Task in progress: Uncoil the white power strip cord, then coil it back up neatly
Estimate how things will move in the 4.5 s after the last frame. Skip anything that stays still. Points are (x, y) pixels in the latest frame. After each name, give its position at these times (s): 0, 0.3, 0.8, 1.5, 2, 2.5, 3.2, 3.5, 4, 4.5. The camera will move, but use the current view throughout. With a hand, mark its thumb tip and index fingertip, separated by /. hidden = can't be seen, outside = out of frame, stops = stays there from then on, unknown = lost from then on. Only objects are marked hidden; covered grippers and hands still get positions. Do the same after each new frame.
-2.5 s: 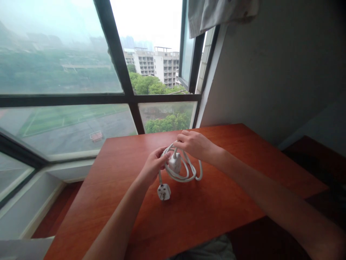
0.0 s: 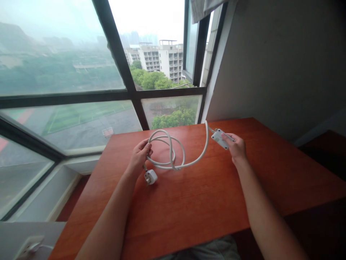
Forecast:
white power strip with cord and plug: (221, 139) (214, 145) (220, 143) (218, 147) (223, 146) (225, 145) (223, 145) (222, 146) (202, 140) (191, 148)
left hand: (153, 144)/(153, 141) (152, 145)/(152, 141) (156, 145)/(156, 141) (157, 144)/(161, 139) (153, 149)/(154, 145) (164, 155)/(167, 149) (172, 152)/(172, 156) (168, 150)/(167, 154) (167, 151)/(167, 156) (165, 152)/(166, 154)
right hand: (222, 134)/(221, 135) (214, 142)/(214, 143) (217, 143)/(220, 138) (178, 146)/(173, 146) (201, 135)/(197, 135) (203, 133)/(200, 131) (192, 147)/(186, 139) (177, 159)/(177, 159) (205, 118)/(206, 110) (190, 133)/(189, 120)

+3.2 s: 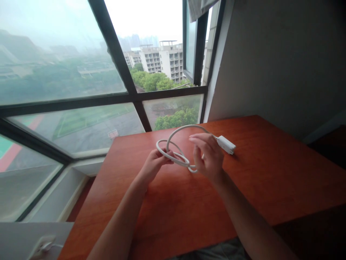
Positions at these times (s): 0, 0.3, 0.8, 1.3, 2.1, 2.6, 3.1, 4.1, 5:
white power strip with cord and plug: (226, 144) (225, 145) (204, 140) (193, 148) (224, 150) (224, 150) (229, 148) (224, 148) (186, 151)
left hand: (174, 153)/(174, 157) (170, 152)/(170, 156) (170, 152)/(170, 157) (168, 153)/(169, 155) (173, 156)/(175, 158) (168, 152)/(169, 152) (161, 161)/(167, 160) (169, 164)/(170, 166) (143, 143)/(160, 143)
right hand: (194, 148)/(187, 140) (179, 160)/(179, 160) (206, 117)/(207, 109) (190, 134)/(190, 120) (213, 63)/(190, 66) (232, 82)/(226, 90) unknown

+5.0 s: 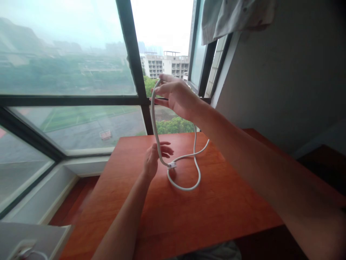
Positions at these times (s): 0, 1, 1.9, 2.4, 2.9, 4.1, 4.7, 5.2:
white power strip with cord and plug: (196, 154) (230, 152) (231, 153) (229, 151) (228, 149) (219, 139) (197, 141) (207, 141)
left hand: (155, 143)/(169, 145) (119, 141)/(120, 148) (131, 169)/(129, 177) (150, 172)/(150, 171) (148, 185)/(145, 187) (189, 151)/(191, 152) (187, 147)/(187, 149) (180, 138)/(182, 137)
right hand: (155, 92)/(153, 74) (164, 137)/(160, 131) (198, 160)/(194, 158) (225, 150)/(229, 145) (224, 148)/(229, 142) (219, 140)/(226, 128) (196, 146)/(200, 132) (206, 143)/(209, 136)

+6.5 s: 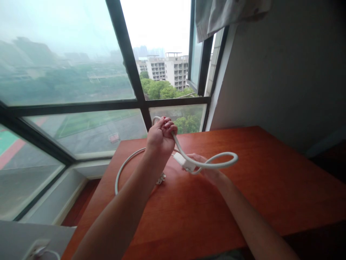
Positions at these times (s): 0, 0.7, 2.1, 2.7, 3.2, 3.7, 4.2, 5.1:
white power strip with cord and plug: (184, 162) (146, 145) (159, 167) (244, 168) (210, 171) (201, 173) (208, 159) (192, 173)
left hand: (165, 118)/(163, 119) (191, 103)/(185, 104) unknown
right hand: (192, 157)/(184, 159) (212, 151)/(208, 153) (193, 191)/(195, 197) (267, 142)/(261, 153) (212, 155)/(212, 154) (205, 162)/(202, 158) (214, 152)/(209, 145) (200, 161)/(193, 157)

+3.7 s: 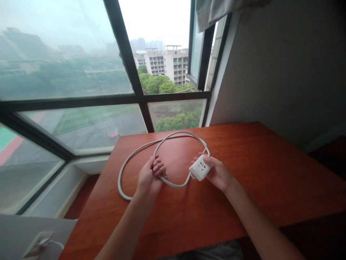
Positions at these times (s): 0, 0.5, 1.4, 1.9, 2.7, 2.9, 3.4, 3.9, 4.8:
white power strip with cord and plug: (201, 168) (208, 154) (192, 168) (169, 156) (196, 157) (201, 157) (188, 155) (192, 157) (225, 103)
left hand: (155, 157)/(156, 156) (185, 171)/(188, 174) (198, 172)/(196, 158) (166, 153)/(176, 151) (196, 153)/(203, 157) (198, 153)/(207, 153) (184, 151)/(195, 154) (190, 154)/(197, 152) (194, 200)/(195, 204)
right hand: (204, 158)/(202, 154) (213, 147)/(209, 140) (199, 156)/(193, 153) (220, 173)/(219, 174) (177, 196)/(163, 185) (168, 206)/(162, 205) (189, 177)/(189, 177) (196, 156)/(195, 149) (219, 105)/(220, 83)

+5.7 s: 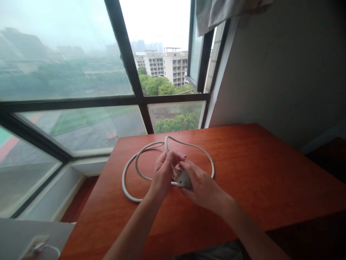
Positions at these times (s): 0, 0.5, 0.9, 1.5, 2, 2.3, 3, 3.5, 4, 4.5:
white power strip with cord and plug: (184, 179) (191, 175) (206, 165) (235, 153) (216, 157) (207, 158) (198, 156) (193, 166) (190, 169) (186, 157)
left hand: (174, 153)/(180, 158) (177, 148)/(182, 149) (189, 142)/(193, 144) (200, 141)/(197, 140) (206, 129)/(206, 131) (198, 126)/(200, 127) (165, 149)/(171, 147) (197, 165)/(201, 150) (192, 169)/(193, 149) (188, 151)/(185, 150)
right hand: (182, 187)/(177, 162) (192, 190)/(192, 162) (203, 170)/(201, 160) (236, 155)/(223, 151) (215, 160)/(210, 151) (203, 162)/(202, 156) (205, 158)/(196, 149) (197, 164)/(190, 158) (202, 150)/(197, 148) (205, 155)/(201, 150)

